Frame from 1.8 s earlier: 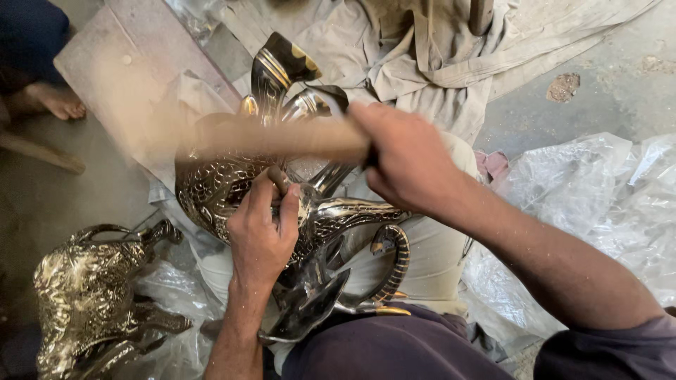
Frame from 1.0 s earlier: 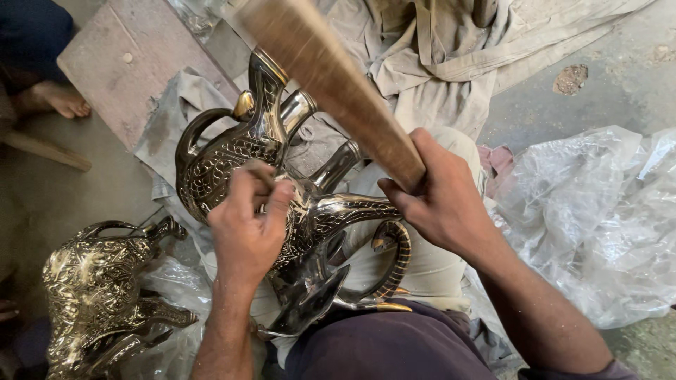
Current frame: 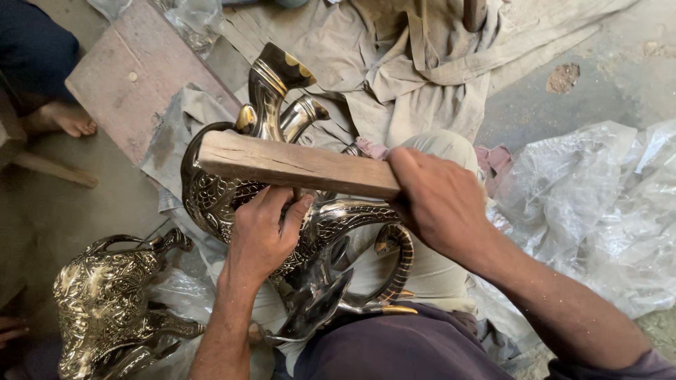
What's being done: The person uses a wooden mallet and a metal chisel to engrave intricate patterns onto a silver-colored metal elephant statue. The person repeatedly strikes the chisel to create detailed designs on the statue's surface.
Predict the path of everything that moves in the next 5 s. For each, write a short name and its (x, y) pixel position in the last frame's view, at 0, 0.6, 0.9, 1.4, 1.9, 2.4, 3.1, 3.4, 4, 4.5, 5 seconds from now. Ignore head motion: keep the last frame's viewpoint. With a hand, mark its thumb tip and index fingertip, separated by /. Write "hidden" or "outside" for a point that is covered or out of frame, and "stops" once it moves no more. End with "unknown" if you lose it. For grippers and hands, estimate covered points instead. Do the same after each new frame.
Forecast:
wooden mallet: (322, 171) (332, 149) (329, 158) (333, 161) (303, 136) (353, 115) (318, 176) (318, 179) (332, 131) (346, 182) (304, 168)
small metal chisel: (295, 196) (301, 185) (300, 187) (295, 187) (285, 180) (256, 196) (278, 211) (278, 212) (284, 199) (285, 208) (281, 204)
left hand: (308, 195)/(298, 180) (311, 198)/(301, 188) (309, 196)/(300, 176) (306, 195)/(297, 172) (301, 188)/(289, 173) (281, 198)/(266, 192) (297, 202)/(283, 193) (297, 201)/(285, 192) (301, 199)/(286, 182) stops
right hand: (388, 198)/(397, 167) (378, 194)/(399, 170) (393, 195)/(404, 171) (392, 197)/(411, 175) (381, 190)/(396, 166) (383, 198)/(409, 170) (391, 209)/(379, 167) (387, 205)/(377, 166) (380, 195)/(376, 167) (388, 191)/(376, 168) (383, 191)/(372, 163)

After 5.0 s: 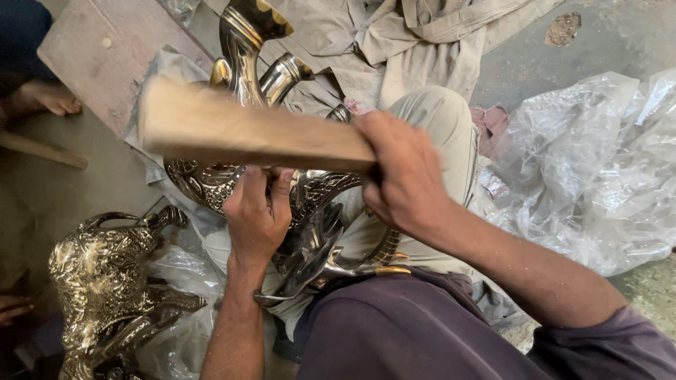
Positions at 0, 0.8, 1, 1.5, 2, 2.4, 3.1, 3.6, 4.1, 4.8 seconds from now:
wooden mallet: (285, 137) (365, 98) (342, 99) (312, 142) (307, 106) (309, 146) (350, 86) (341, 132) (335, 167) (328, 140)
small metal chisel: (268, 179) (250, 169) (289, 163) (288, 170) (287, 161) (286, 172) (288, 156) (282, 151) (289, 182) (293, 176)
left hand: (286, 175)/(275, 161) (273, 165)/(261, 154) (297, 173)/(286, 153) (299, 173)/(290, 153) (298, 172)/(290, 157) (297, 173)/(291, 153) (297, 173)/(288, 155) (292, 164)/(282, 150) (303, 179)/(297, 167) (301, 183)/(301, 171)
right hand: (372, 160)/(357, 129) (373, 176)/(396, 141) (368, 184)/(390, 141) (381, 177)/(384, 149) (381, 172)/(387, 135) (379, 158)/(388, 135) (375, 164)/(394, 137) (396, 169)/(408, 146) (395, 199)/(410, 164) (389, 202)/(401, 170)

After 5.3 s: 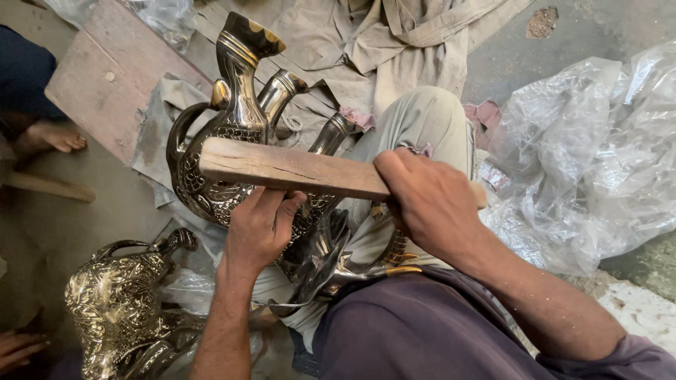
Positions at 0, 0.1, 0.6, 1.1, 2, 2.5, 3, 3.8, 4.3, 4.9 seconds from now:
wooden mallet: (322, 173) (318, 146) (311, 156) (311, 168) (361, 162) (331, 175) (337, 207) (353, 193) (454, 102) (478, 69)
small metal chisel: (288, 195) (289, 189) (289, 186) (285, 189) (309, 194) (300, 219) (303, 220) (307, 222) (176, 305) (216, 274)
left hand: (300, 197)/(295, 171) (298, 196)/(293, 175) (298, 197)/(296, 180) (297, 192)/(290, 182) (304, 211)/(307, 194) (302, 220)/(304, 207) (304, 220)/(304, 209) (311, 224)/(311, 212) (191, 294)/(181, 293) (226, 268)/(221, 262)
right hand: (389, 200)/(383, 172) (384, 203)/(384, 167) (372, 199)/(386, 170) (385, 207)/(394, 174) (381, 221)/(399, 191) (388, 218)/(391, 183) (389, 217)/(386, 193) (390, 217)/(394, 189) (423, 142)/(439, 137) (449, 124)/(468, 119)

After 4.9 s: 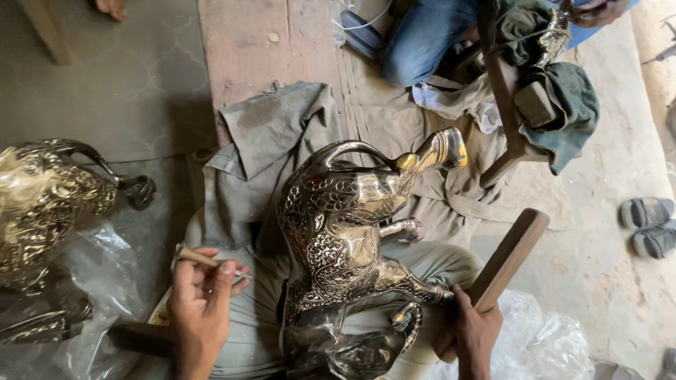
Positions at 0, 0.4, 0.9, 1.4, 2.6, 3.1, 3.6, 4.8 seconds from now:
wooden mallet: (499, 274) (497, 286) (517, 220) (400, 191) (403, 200) (406, 218) (425, 175) (424, 229)
small metal chisel: (208, 262) (280, 265) (346, 233) (358, 229) (352, 225) (347, 238) (338, 233) (339, 242)
left hand: (230, 265)/(220, 252) (299, 272)/(279, 239) (364, 242)/(350, 224) (372, 236)/(361, 220) (370, 233)/(355, 226) (370, 234)/(357, 222) (359, 235)/(346, 223) (360, 236)/(345, 219)
right hand: (459, 288)/(465, 293) (457, 299)/(463, 305) (468, 290)/(512, 261) (472, 255)/(485, 224) (491, 247)/(490, 232) (492, 245)/(495, 238) (465, 261)/(496, 216) (468, 234)/(478, 227)

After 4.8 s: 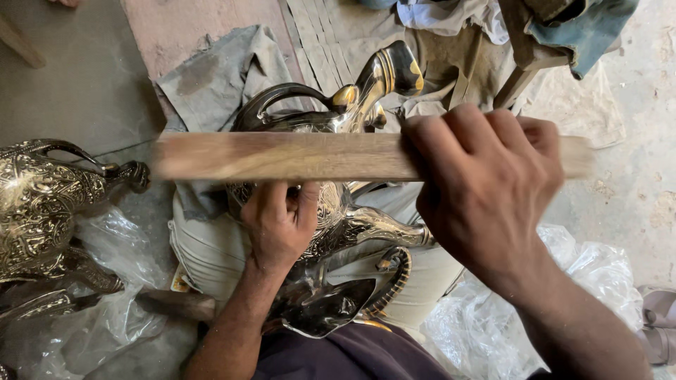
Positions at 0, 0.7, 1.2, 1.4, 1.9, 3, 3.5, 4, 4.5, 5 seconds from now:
wooden mallet: (364, 156) (366, 151) (324, 154) (353, 153) (288, 169) (288, 141) (470, 160) (486, 175) (466, 174) (453, 209)
small metal chisel: (295, 190) (295, 183) (289, 193) (289, 190) (286, 211) (284, 187) (296, 160) (390, 152) (388, 151) (391, 156)
left hand: (314, 180)/(298, 166) (312, 179)/(299, 167) (309, 178)/(296, 167) (306, 179)/(295, 170) (305, 179)/(293, 176) (300, 177)/(282, 159) (323, 181)/(306, 155) (379, 177)/(389, 145) (377, 173)/(380, 147) (378, 175)/(386, 150)
right hand: (413, 152)/(423, 142) (406, 144)/(413, 138) (395, 144)/(410, 134) (398, 143)/(414, 135) (411, 142)/(420, 147) (432, 152)/(403, 111) (441, 230)/(457, 214) (475, 233)/(499, 204) (466, 227)/(480, 199) (456, 243)/(469, 214)

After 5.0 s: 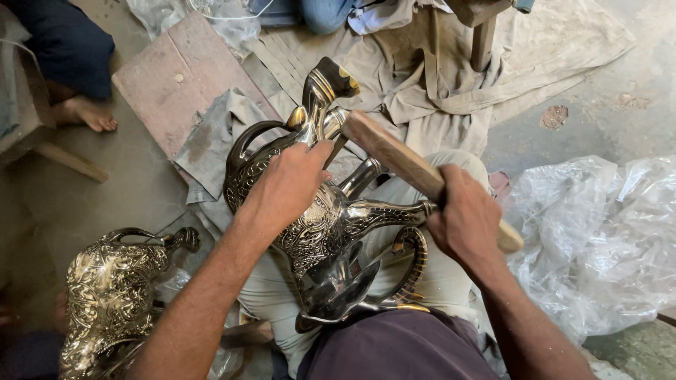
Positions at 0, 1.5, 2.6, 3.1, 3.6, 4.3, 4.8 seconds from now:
wooden mallet: (423, 175) (413, 111) (386, 98) (405, 147) (405, 99) (360, 69) (395, 121)
small metal chisel: (334, 152) (302, 155) (306, 158) (310, 160) (305, 163) (289, 163) (291, 164)
left hand: (330, 173)/(327, 149) (316, 176)/(297, 147) (315, 182)/(301, 151) (315, 186)/(304, 152) (314, 182)/(301, 150) (305, 179)/(286, 168) (307, 183)/(289, 165)
right hand: (440, 206)/(439, 174) (453, 147)/(441, 106) (435, 152)/(428, 116) (440, 176)/(430, 140) (433, 163)/(434, 122) (422, 124)/(414, 94) (427, 130)/(414, 106)

